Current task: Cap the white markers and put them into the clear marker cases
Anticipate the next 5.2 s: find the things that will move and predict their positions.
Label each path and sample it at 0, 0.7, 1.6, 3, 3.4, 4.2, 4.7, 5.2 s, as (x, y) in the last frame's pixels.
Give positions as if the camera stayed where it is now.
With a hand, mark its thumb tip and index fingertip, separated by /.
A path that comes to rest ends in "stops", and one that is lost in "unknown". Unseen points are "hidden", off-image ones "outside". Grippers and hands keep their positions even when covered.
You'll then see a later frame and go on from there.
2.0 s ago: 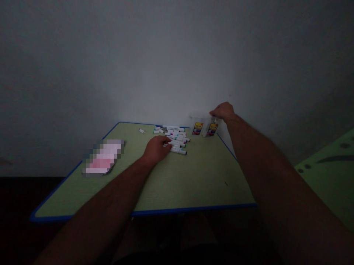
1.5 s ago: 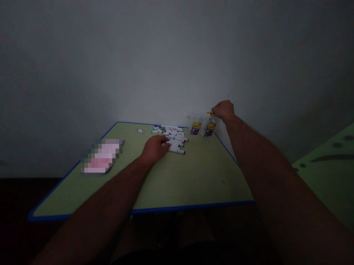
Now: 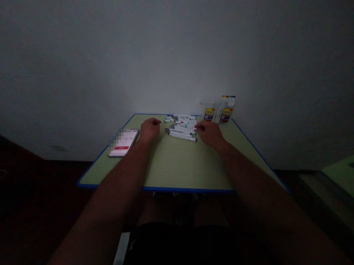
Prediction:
left hand: (158, 126)/(160, 123) (159, 130)/(164, 127) (159, 129)/(163, 127) (167, 129)/(171, 127) (158, 128)/(162, 125) stops
right hand: (199, 128)/(194, 128) (191, 140)/(186, 135) (203, 126)/(198, 126) (193, 140)/(188, 137) (188, 143)/(186, 138) (189, 138)/(185, 134) (191, 138)/(187, 134) (191, 139)/(189, 134)

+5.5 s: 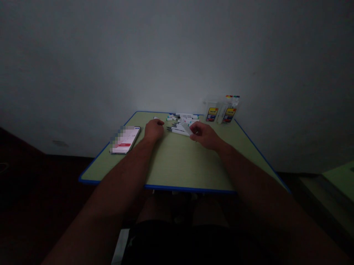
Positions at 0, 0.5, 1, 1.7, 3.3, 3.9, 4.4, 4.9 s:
white marker with purple ends: (188, 130) (189, 128) (190, 127) (196, 125) stops
small white and purple marker cap: (155, 118) (155, 118) (155, 118) (155, 118) hidden (175, 128) (177, 130) (178, 130)
right hand: (190, 137)/(190, 133) (191, 137)/(191, 132) (191, 134)/(189, 131) (194, 124)/(194, 123) (194, 129)/(193, 125) stops

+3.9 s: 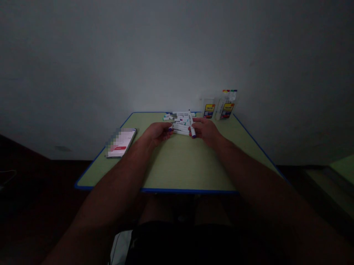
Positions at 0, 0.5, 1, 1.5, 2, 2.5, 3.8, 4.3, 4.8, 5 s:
left hand: (171, 125)/(173, 126) (175, 125)/(175, 126) (175, 125)/(174, 126) (175, 125)/(174, 126) (175, 125)/(174, 126) (175, 125)/(173, 126) (178, 127)/(173, 128) (178, 126)/(173, 128) stops

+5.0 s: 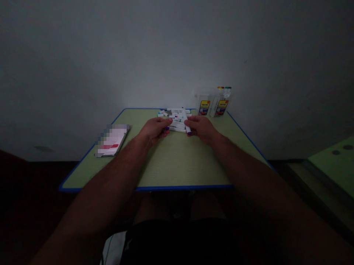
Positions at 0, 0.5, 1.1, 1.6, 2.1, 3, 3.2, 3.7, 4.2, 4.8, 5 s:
white marker with purple ends: (186, 122) (190, 124) (183, 122) (180, 123) (181, 124) (181, 124) (181, 124) (181, 124) (181, 120) (177, 120) (178, 118)
small white and purple marker cap: (168, 127) hidden hidden hidden (169, 124) hidden hidden hidden (165, 122) (162, 123) (163, 119)
left hand: (173, 119)/(170, 123) (169, 121)/(167, 122) (166, 122)/(164, 119) (169, 123)/(167, 121) (171, 125)/(170, 123) (172, 126)/(170, 124) (172, 127)/(171, 124) (172, 127)/(171, 124) (169, 124)/(169, 120) (168, 124)/(167, 120) (168, 120)/(166, 117)
right hand: (183, 122)/(185, 121) (186, 122)/(188, 121) (190, 121)/(194, 119) (188, 124)/(193, 121) (187, 124)/(192, 122) (186, 125)/(193, 123) (186, 124)/(193, 123) (183, 124)/(191, 123) (186, 122)/(191, 115) stops

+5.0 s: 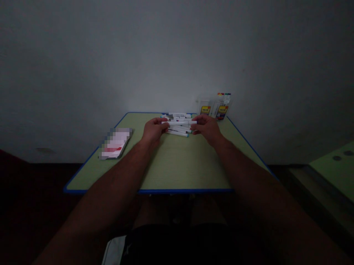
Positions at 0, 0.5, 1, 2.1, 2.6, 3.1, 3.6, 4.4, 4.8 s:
white marker with purple ends: (180, 123) (181, 123) (176, 122) (182, 126) (183, 125) (187, 122) (189, 126) (185, 122) (185, 122)
small white and purple marker cap: (165, 123) (171, 121) (164, 118) hidden (170, 131) (174, 124) (179, 125) (171, 124) (172, 124)
left hand: (170, 125)/(167, 121) (177, 125)/(173, 119) (177, 124)/(173, 120) (183, 131)/(182, 131) (177, 133)/(176, 130) (175, 128)/(174, 123) (180, 131)/(180, 123) (172, 125)/(171, 126) (172, 126)/(171, 126)
right hand: (189, 126)/(192, 122) (192, 130)/(192, 126) (188, 131)/(189, 128) (189, 121)/(189, 123) (196, 118)/(197, 120) (202, 120)/(201, 120) (199, 125)/(197, 125) (199, 118)/(199, 119) (198, 114)/(201, 119)

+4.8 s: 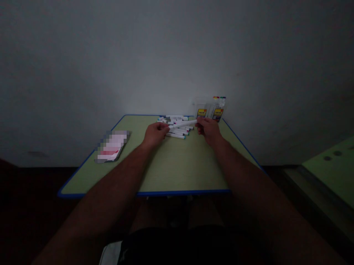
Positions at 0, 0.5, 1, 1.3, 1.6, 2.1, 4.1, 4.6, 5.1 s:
white marker with purple ends: (183, 124) (184, 123) (187, 123) (199, 116) (217, 99) (233, 88) hidden hidden hidden
small white and purple marker cap: (169, 127) (171, 129) (174, 129) (189, 121) (203, 107) (222, 98) hidden hidden hidden
left hand: (169, 129)/(168, 128) (170, 131)/(170, 131) (172, 134)/(174, 129) (172, 136)/(173, 131) (174, 138)/(175, 134) (174, 140)/(175, 137) (176, 140)/(176, 139) stops
right hand: (195, 117)/(198, 121) (197, 118)/(198, 117) (202, 114)/(202, 115) (212, 108)/(212, 108) (236, 89)/(238, 88) (253, 73)/(255, 70) unknown

